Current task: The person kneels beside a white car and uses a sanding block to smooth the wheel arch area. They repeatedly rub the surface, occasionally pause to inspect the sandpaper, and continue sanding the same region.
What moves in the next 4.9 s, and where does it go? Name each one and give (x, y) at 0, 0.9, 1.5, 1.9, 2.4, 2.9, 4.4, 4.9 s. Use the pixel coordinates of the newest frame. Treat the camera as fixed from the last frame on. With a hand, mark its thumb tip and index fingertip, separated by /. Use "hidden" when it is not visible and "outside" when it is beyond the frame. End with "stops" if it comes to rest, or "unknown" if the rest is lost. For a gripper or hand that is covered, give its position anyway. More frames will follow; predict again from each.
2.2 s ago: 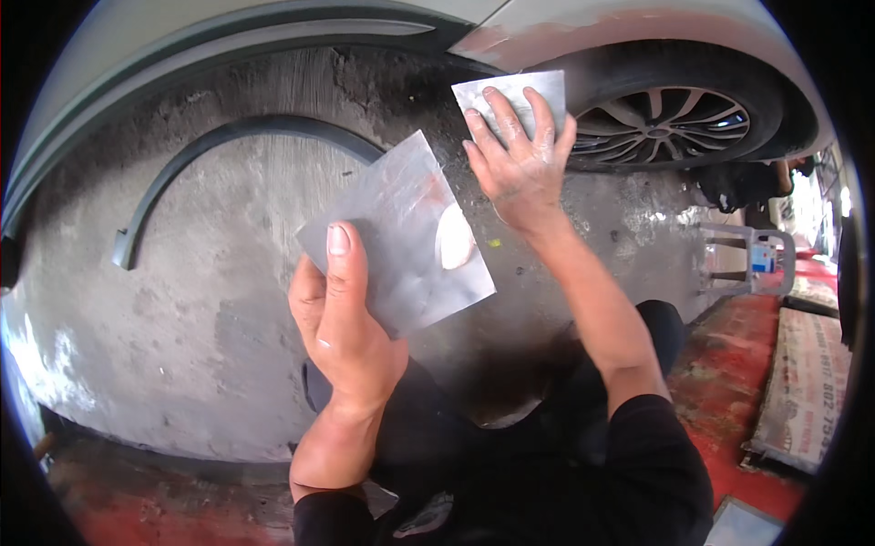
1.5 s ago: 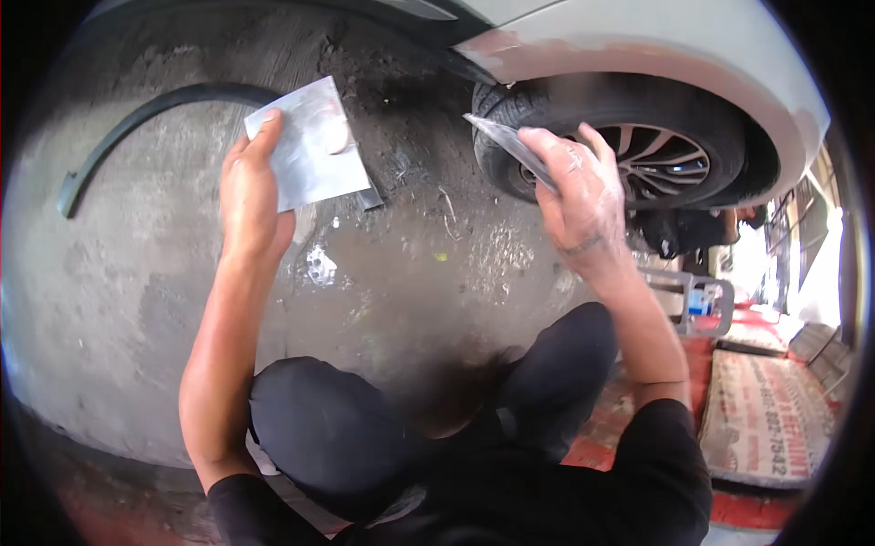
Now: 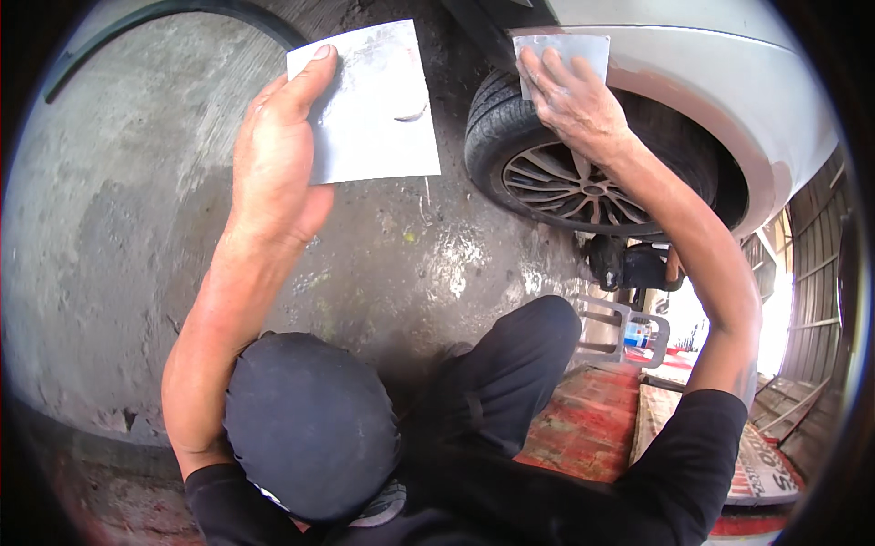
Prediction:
square metal putty spreader: (561, 67) (577, 72) (575, 83) (555, 58) (575, 76) (575, 59) (596, 120) (597, 91)
left hand: (326, 55)/(359, 62) (312, 57)/(344, 60) (307, 60)/(344, 61) (306, 60)/(342, 63) (302, 63)/(336, 63) (297, 63)/(334, 63) (318, 67)/(336, 78) (343, 67)/(356, 80)
right hand: (552, 102)/(528, 62) (570, 108)/(546, 64) (570, 119)/(546, 79) (550, 97)/(535, 64) (570, 114)/(547, 74) (572, 98)/(548, 59) (587, 145)/(604, 114) (583, 106)/(603, 81)

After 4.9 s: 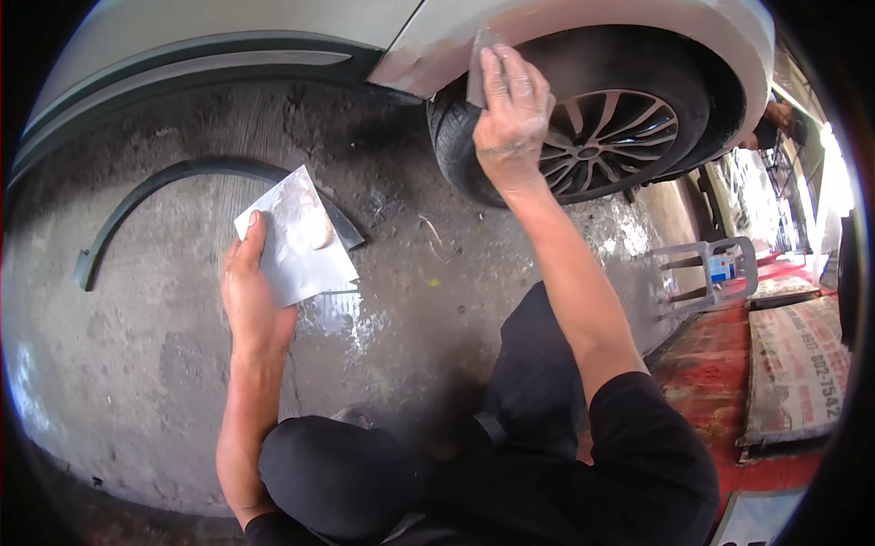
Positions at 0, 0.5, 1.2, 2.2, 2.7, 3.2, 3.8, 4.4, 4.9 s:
square metal putty spreader: (295, 238) (297, 250) (294, 247) (281, 246) stops
square metal putty spreader: (488, 71) (488, 62) (468, 89) (479, 76) (437, 97) (458, 71) (444, 104) (433, 108) (454, 79)
left hand: (254, 217)/(276, 212) (253, 229)/(274, 223) (249, 230)/(272, 224) (234, 232)/(258, 221) stops
right hand: (489, 93)/(483, 57) (488, 84)/(486, 50) (460, 102)/(453, 68) (477, 100)/(468, 64) (430, 116)/(421, 87) (460, 94)/(451, 62) (454, 122)/(442, 91) (428, 128)/(416, 99) (457, 99)/(446, 67)

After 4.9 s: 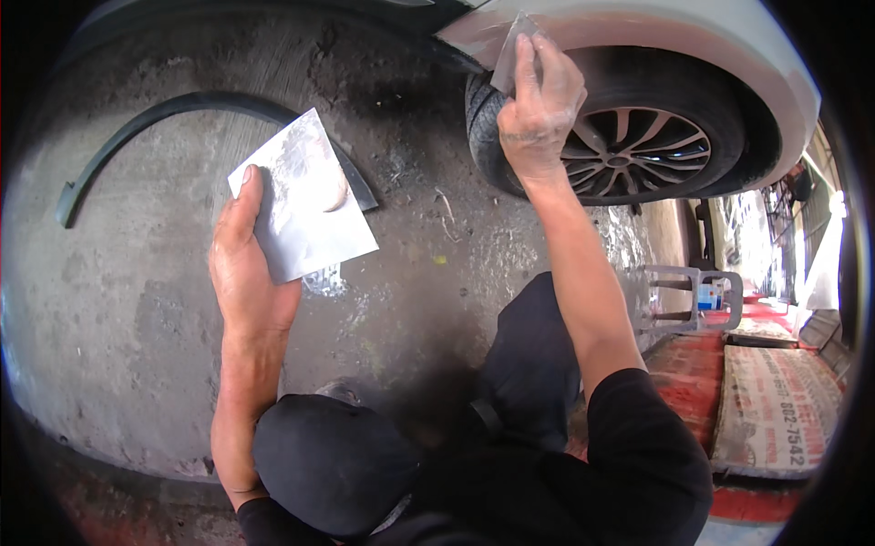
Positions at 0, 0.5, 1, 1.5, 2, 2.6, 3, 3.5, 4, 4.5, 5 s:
square metal putty spreader: (302, 198) (297, 199) (296, 200) (293, 200) (300, 187) (619, 105) (658, 125) (643, 112) (635, 92) (641, 67) (654, 78)
square metal putty spreader: (524, 57) (485, 89) (503, 70) (551, 74) (539, 87) (711, 175) (711, 203) (763, 103) (735, 114) (767, 95) (768, 102)
left hand: (249, 175)/(279, 169) (241, 176)/(272, 166) (242, 177)/(273, 167) (242, 177)/(268, 170) (261, 154)/(285, 151) (626, 55)/(607, 60) (670, 80)/(652, 88) (653, 68)/(639, 82) (643, 43)/(627, 54) (651, 14)/(628, 22) (666, 29)/(646, 37)
right hand: (520, 78)/(519, 43) (477, 107)/(471, 74) (488, 88)/(485, 56) (549, 110)/(552, 71) (551, 132)/(558, 90) (700, 190)/(714, 164) (702, 221)/(717, 202) (755, 120)/(767, 98) (725, 128)/(735, 108) (761, 107)/(776, 90) (763, 118)/(776, 101)

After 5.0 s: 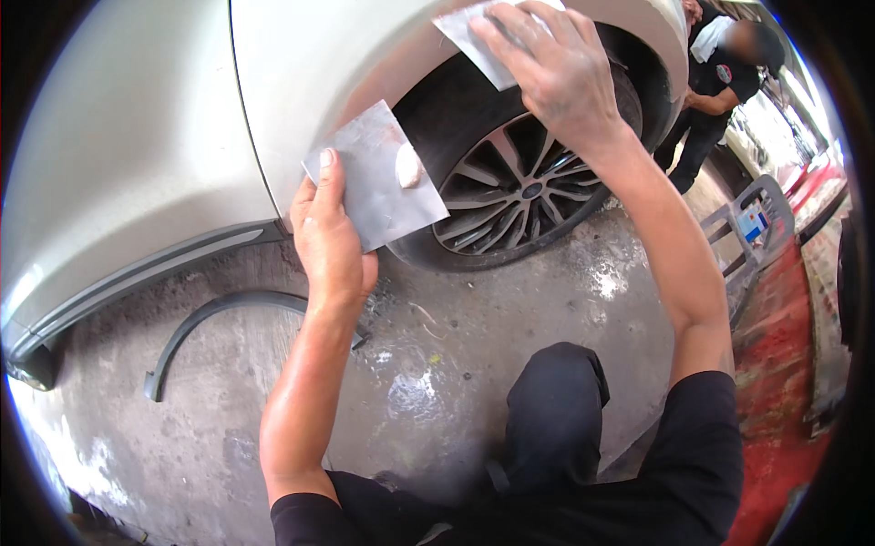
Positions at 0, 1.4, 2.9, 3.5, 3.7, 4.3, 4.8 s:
square metal putty spreader: (375, 177) (340, 188) (334, 179) (351, 173) (346, 171) (468, 225) (461, 235)
square metal putty spreader: (498, 35) (495, 70) (486, 65) (469, 45) (509, 82) (568, 186) (525, 217)
left hand: (327, 151)/(354, 147) (287, 170)/(312, 161) (277, 161)/(304, 150) (288, 152)/(316, 144) (287, 149)/(314, 138) (451, 207)/(446, 195) (454, 221)/(449, 210)
right hand: (519, 54)/(499, 22) (502, 76)/(492, 47) (492, 81)/(471, 51) (484, 57)/(466, 22) (512, 106)/(493, 82) (573, 214)/(566, 181) (522, 237)/(510, 213)

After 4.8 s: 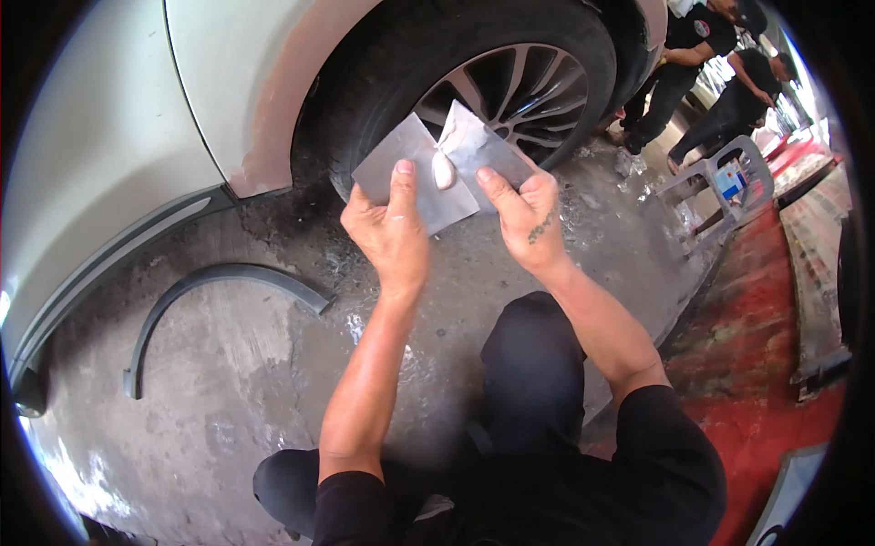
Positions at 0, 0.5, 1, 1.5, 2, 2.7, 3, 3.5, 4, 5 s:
square metal putty spreader: (414, 177) (392, 164) (568, 258) hidden hidden hidden hidden hidden hidden hidden
square metal putty spreader: (484, 154) (483, 220) (638, 264) hidden hidden hidden hidden hidden hidden hidden
left hand: (405, 163)/(400, 152) (383, 154)/(382, 147) (547, 203)/(531, 210) unknown
right hand: (482, 175)/(468, 151) (490, 208)/(473, 205) (641, 256)/(633, 249) unknown

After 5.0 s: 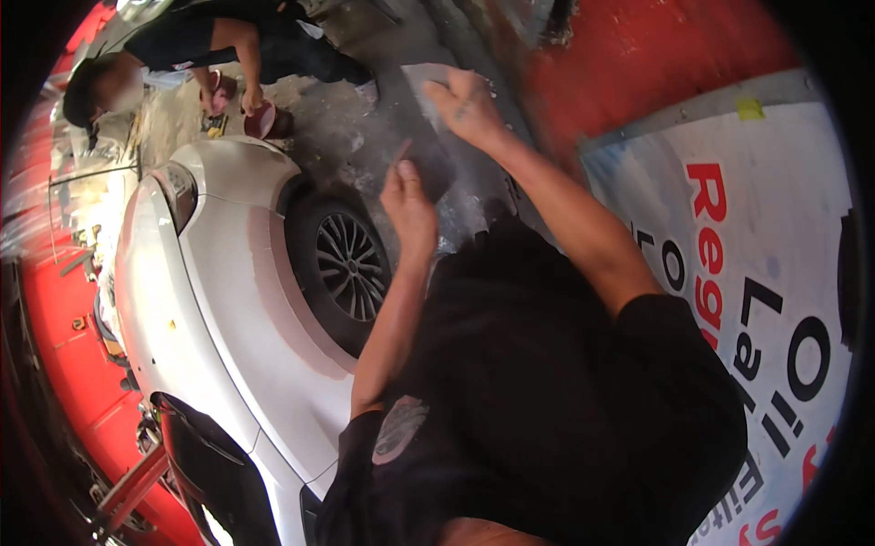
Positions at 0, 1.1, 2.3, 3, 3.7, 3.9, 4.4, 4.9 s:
square metal putty spreader: (427, 167) (363, 141) (352, 150) (343, 170) (379, 190) (348, 197) (355, 174) (341, 150)
square metal putty spreader: (435, 93) (368, 116) (378, 169) (372, 220) (353, 123) (372, 153) (389, 89) (387, 121)
left hand: (390, 157)/(407, 155) (354, 144)/(380, 141) (325, 167)/(331, 148) (338, 163)/(359, 150) (359, 174)/(375, 171) (340, 182)/(359, 177) (318, 179)/(332, 158) (331, 138)/(325, 135)
right hand: (428, 97)/(416, 82) (375, 115)/(363, 100) (403, 157)/(380, 131) (396, 231)/(363, 235) (380, 133)/(351, 120) (393, 158)/(367, 149) (405, 87)/(393, 92) (389, 140)/(378, 123)

